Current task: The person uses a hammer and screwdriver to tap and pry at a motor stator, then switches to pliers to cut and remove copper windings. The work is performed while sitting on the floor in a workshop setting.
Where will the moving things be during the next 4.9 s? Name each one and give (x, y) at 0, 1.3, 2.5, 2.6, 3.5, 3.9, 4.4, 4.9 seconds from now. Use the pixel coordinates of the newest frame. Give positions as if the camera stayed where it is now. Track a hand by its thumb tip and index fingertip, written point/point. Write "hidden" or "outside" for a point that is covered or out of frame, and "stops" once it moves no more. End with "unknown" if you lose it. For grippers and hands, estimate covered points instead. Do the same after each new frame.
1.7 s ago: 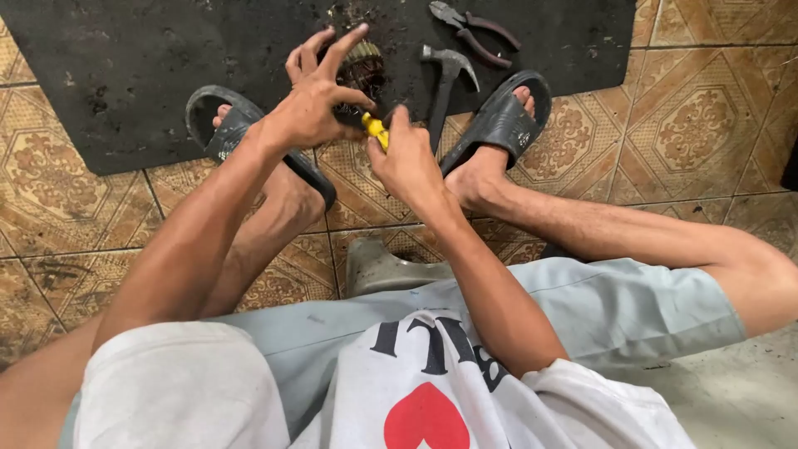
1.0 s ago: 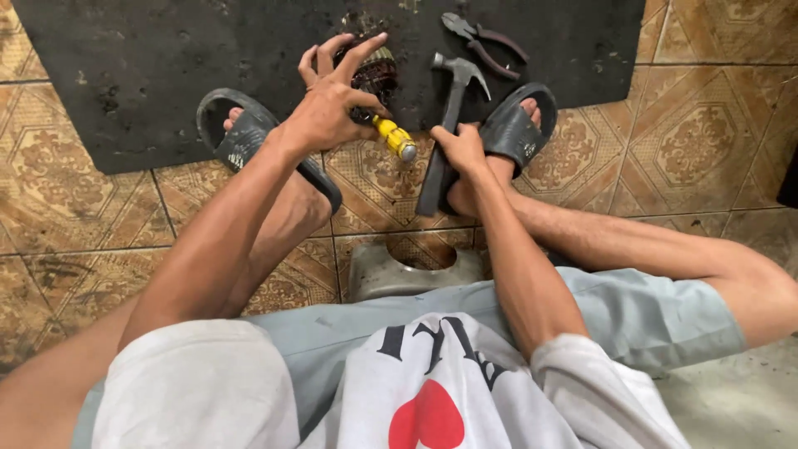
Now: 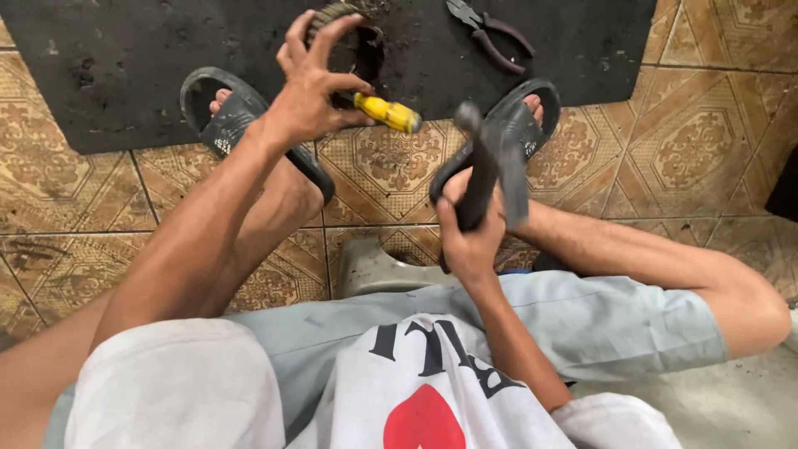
motor stator with copper windings: (345, 50) (372, 61) (378, 61) (383, 64) (372, 52) (376, 68) stops
yellow-handled screwdriver: (364, 104) (408, 114) (422, 100) (421, 97) (441, 69) (449, 63) (440, 63) (440, 62)
black-handled claw hammer: (480, 181) (457, 115) (454, 101) (453, 98) (465, 39) (461, 33) (543, 102) (572, 152)
left hand: (370, 123)/(369, 93) (413, 127)/(387, 34) (397, 112)/(403, 73) (396, 123)/(411, 63) (419, 44)/(388, 36) (435, 75)/(381, 53) (450, 91)/(461, 52) (446, 87)/(457, 56)
right hand: (446, 199)/(459, 192) (432, 148)/(464, 128) (434, 131)/(467, 106) (431, 128)/(467, 100) (461, 82)/(481, 39) (468, 75)/(485, 31) (524, 76)/(516, 73) (541, 194)/(559, 160)

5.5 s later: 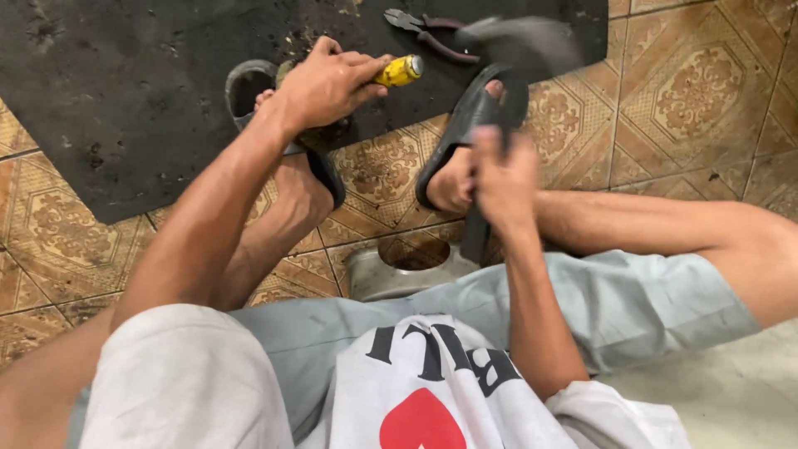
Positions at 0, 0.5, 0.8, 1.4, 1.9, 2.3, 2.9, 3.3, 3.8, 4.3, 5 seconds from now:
motor stator with copper windings: (318, 102) (321, 104) (317, 108) (311, 109) (318, 107) (302, 108) (305, 99) (302, 102) (303, 103) (306, 101) (309, 108)
yellow-handled screwdriver: (378, 77) (379, 74) (379, 76) (367, 73) (379, 76) (350, 77) (345, 113) (344, 114) (361, 97) (354, 87) (346, 70)
black-handled claw hammer: (499, 131) (518, 130) (498, 135) (587, 116) (534, 121) (592, 102) (466, 103) (373, 112) stops
left hand: (383, 91)/(391, 54) (382, 92)/(388, 59) (378, 92)/(383, 59) (373, 87)/(375, 58) (381, 93)/(384, 65) (351, 89)/(344, 69) (332, 39)/(328, 32) (333, 47)/(329, 49) (343, 48)/(341, 32) (346, 72)/(350, 57) (364, 85)/(357, 56)
right hand: (484, 126)/(478, 161) (461, 138)/(463, 154) (447, 130)/(449, 160) (584, 102)/(555, 129) (471, 117)/(482, 151) (557, 90)/(541, 116) (441, 96)/(470, 90) (386, 139)/(378, 118) (387, 102)/(390, 74) (380, 94)/(379, 64) (366, 83)/(363, 41)

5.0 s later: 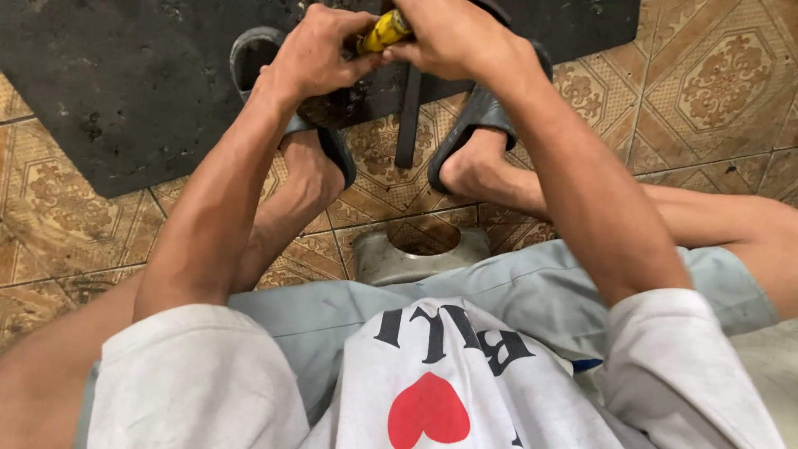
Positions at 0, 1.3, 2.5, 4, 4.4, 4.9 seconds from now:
yellow-handled screwdriver: (372, 40) (360, 58) (355, 36) (363, 47) stops
black-handled claw hammer: (410, 87) (511, 104) (522, 116) (515, 109) (491, 104) (564, 87)
left hand: (386, 58)/(380, 27) (377, 74)/(376, 41) (374, 49)/(362, 6) (376, 61)/(379, 16) (377, 61)/(378, 13) (375, 62)/(380, 22)
right hand: (388, 56)/(389, 9) (480, 129)/(485, 98) (505, 102)/(503, 94) (502, 110)/(503, 116) (490, 81)/(488, 104) (527, 87)/(503, 112)

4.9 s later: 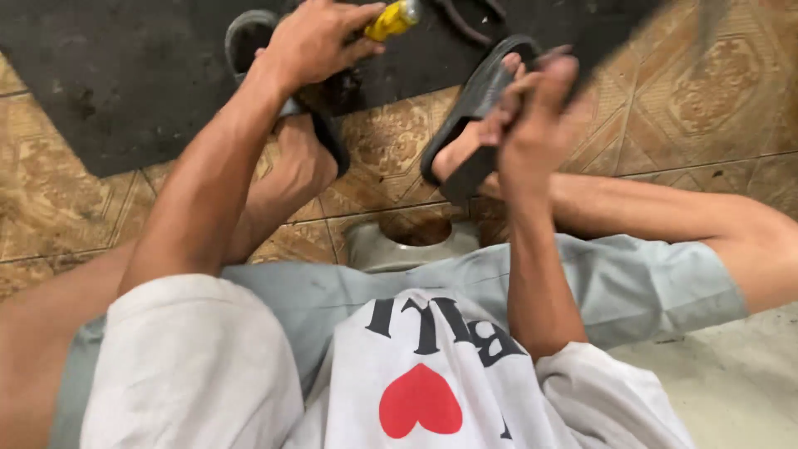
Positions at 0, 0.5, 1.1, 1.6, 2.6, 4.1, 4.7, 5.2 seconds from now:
yellow-handled screwdriver: (372, 30) (353, 33) (377, 36) (355, 38) (363, 33) (372, 40) (358, 14) (339, 8)
black-handled claw hammer: (561, 81) (502, 84) (459, 53) (393, 41) (422, 45) (477, 125) (546, 104) (557, 98)
left hand: (378, 51)/(385, 12) (376, 53)/(379, 12) (380, 49)/(387, 9) (352, 53)/(372, 21) (375, 53)/(369, 14) (378, 55)/(373, 29) (361, 30)/(363, 7) (355, 24)/outside
right hand: (525, 78)/(501, 104) (506, 64)/(510, 83) outside/(451, 12) (349, 31)/(377, 7) (384, 2)/outside (505, 95)/(519, 88) (583, 60)/(528, 97) (576, 70)/(539, 96)

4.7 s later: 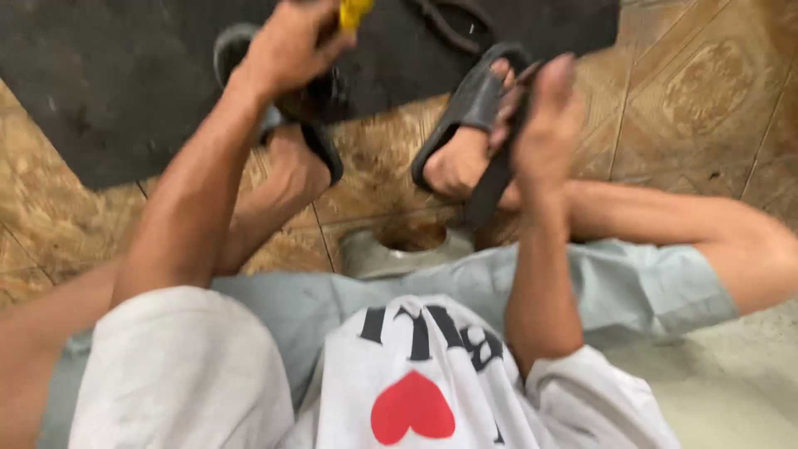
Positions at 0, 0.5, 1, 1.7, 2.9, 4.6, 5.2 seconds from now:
yellow-handled screwdriver: (344, 21) (325, 16) (336, 22) (336, 33) (299, 14) hidden hidden
black-handled claw hammer: (530, 106) (543, 100) (540, 100) (494, 111) (470, 118) (468, 121) (463, 123)
left hand: (348, 37)/(349, 14) (341, 31)/outside (348, 37)/outside (346, 50)/(343, 10) (312, 21)/outside unknown
right hand: (564, 62)/(513, 100) (559, 71)/(526, 98) (556, 72)/(523, 96) (489, 80)/(486, 116) (460, 87)/(453, 112) (459, 90)/(454, 111) (447, 93)/(450, 119)

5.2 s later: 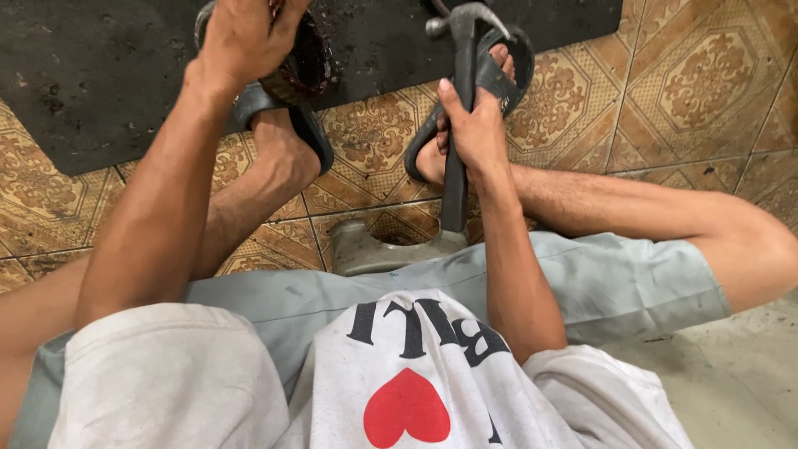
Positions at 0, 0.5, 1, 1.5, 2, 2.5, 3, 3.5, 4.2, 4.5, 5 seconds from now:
motor stator with copper windings: hidden hidden (316, 61) (307, 57) (300, 73) (300, 68) (301, 67) (298, 75) (300, 74) (292, 67) (270, 1)
yellow-handled screwdriver: hidden outside (371, 127) (417, 182) (355, 136) (346, 100) (337, 99) (346, 150) (334, 148) (359, 132) (341, 142)
black-handled claw hammer: (460, 112) (471, 99) (453, 98) stops
cutting pliers with dark purple handles: (440, 6) (440, 6) (440, 6) (440, 6) (440, 6) (440, 6) (440, 6) (440, 6) (440, 6) (440, 6) outside
right hand: (444, 81)/(447, 108) (433, 84)/(475, 14) (418, 153)/(431, 144) (418, 177)/(435, 154) (382, 150)/(393, 128) (381, 102)/(386, 96) (369, 105)/(396, 121) (382, 158)/(402, 159) (367, 153)/(387, 154) (389, 139)/(414, 145) outside

